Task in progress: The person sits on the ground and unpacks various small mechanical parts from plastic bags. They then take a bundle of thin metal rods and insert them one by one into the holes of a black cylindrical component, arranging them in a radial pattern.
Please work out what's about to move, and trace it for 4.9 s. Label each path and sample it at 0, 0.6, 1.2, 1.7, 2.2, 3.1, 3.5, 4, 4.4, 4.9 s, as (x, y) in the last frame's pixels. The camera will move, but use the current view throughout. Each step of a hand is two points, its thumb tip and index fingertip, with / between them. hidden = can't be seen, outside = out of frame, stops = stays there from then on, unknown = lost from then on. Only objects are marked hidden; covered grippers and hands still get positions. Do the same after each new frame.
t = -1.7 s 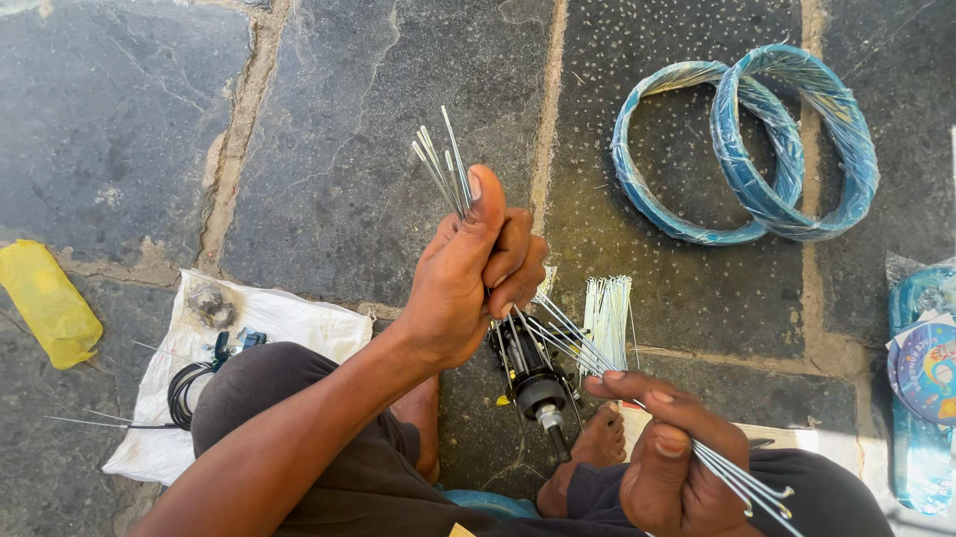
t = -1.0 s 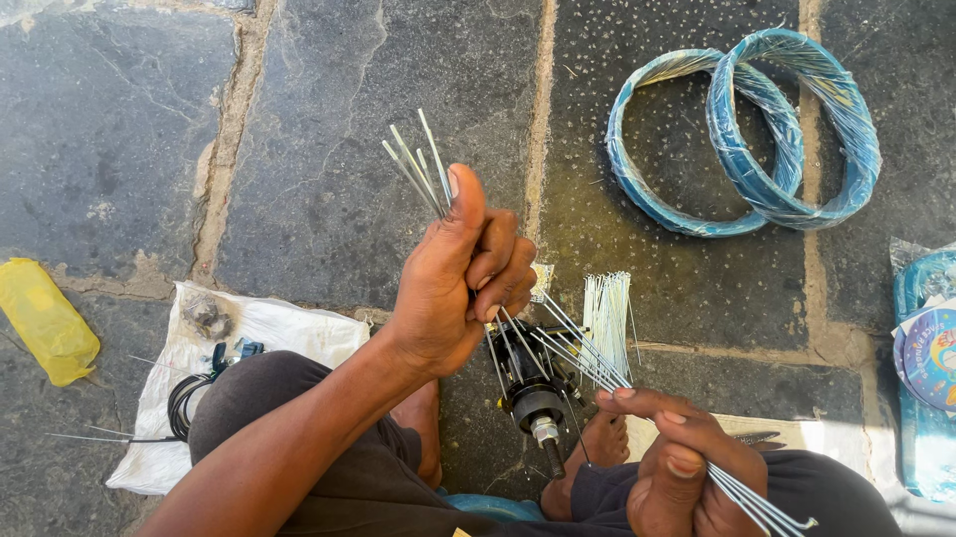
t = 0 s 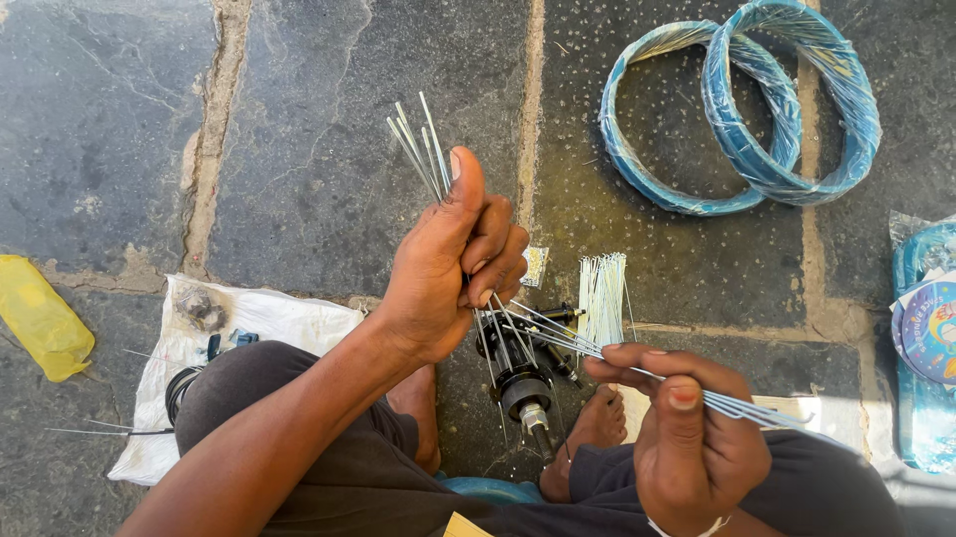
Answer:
black wheel hub with spokes: (515, 368) (509, 373) (529, 386) (528, 377) (527, 372) (533, 316) (532, 313) (520, 306) (527, 309) (528, 311)
bunch of thin metal spokes: (665, 383) (701, 395) (751, 434) (725, 443) (722, 416) (706, 390) (692, 373) (785, 405) (702, 426) (699, 429)
left hand: (446, 156)/(458, 262) (433, 150)/(447, 253) (415, 161)/(443, 259) (413, 161)/(441, 253) (409, 156)/(439, 250) (349, 139)/(402, 221) (345, 136)/(401, 217) (335, 139)/(393, 217) stops
right hand: (687, 386)/(661, 356) (691, 384)/(672, 355) (729, 421)/(699, 380) (683, 420)/(671, 384) (672, 399)/(665, 365) (662, 368)/(700, 356) (636, 346)/(667, 332) (778, 413)/(796, 365) (680, 410)/(706, 393) (674, 418)/(706, 397)

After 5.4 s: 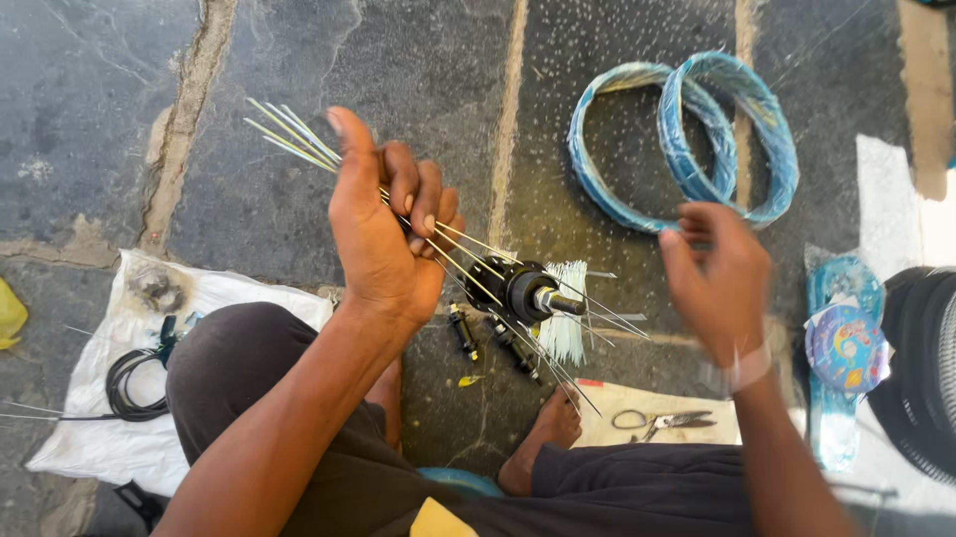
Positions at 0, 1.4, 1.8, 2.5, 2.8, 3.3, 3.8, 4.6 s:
black wheel hub with spokes: (515, 289) (510, 294) (528, 310) (514, 301) (519, 298) (530, 303) (536, 308) (529, 312)
bunch of thin metal spokes: hidden (835, 274) (622, 396) (542, 372) (683, 414) (679, 373) (600, 367) (646, 340)
left hand: (319, 122)/(383, 208) (304, 247)/(386, 290) (323, 253)/(398, 300) (318, 254)/(395, 294) (323, 252)/(398, 291) (333, 256)/(408, 297) (341, 258)/(417, 299) (334, 255)/(409, 298)
right hand: (662, 256)/(672, 242) (849, 322)/(883, 329) (598, 380)/(631, 380) (550, 365)/(553, 357) (667, 386)/(697, 399) (665, 348)/(701, 362) (602, 353)/(613, 345) (643, 356)/(651, 345)

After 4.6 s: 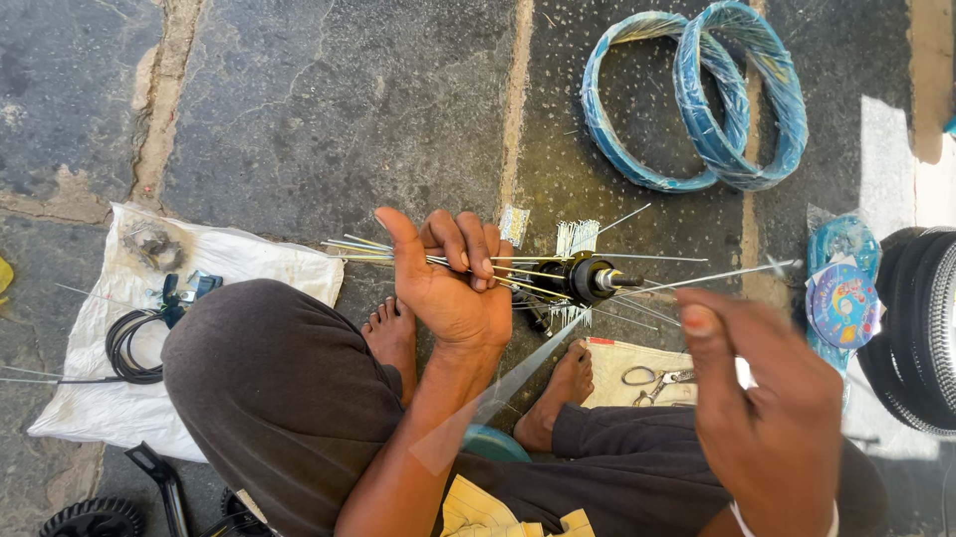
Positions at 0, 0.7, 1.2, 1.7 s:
black wheel hub with spokes: (580, 279) (590, 283) (566, 276) (578, 230)
bunch of thin metal spokes: (702, 306) (639, 341) hidden hidden
left hand: (375, 218)/(452, 265) (384, 215)/(460, 266) (351, 209)/(439, 264) (493, 69)/(483, 205)
right hand: (703, 321)/(704, 311) (590, 320)/(596, 305) (807, 164)/(801, 165) (565, 288)/(576, 285)

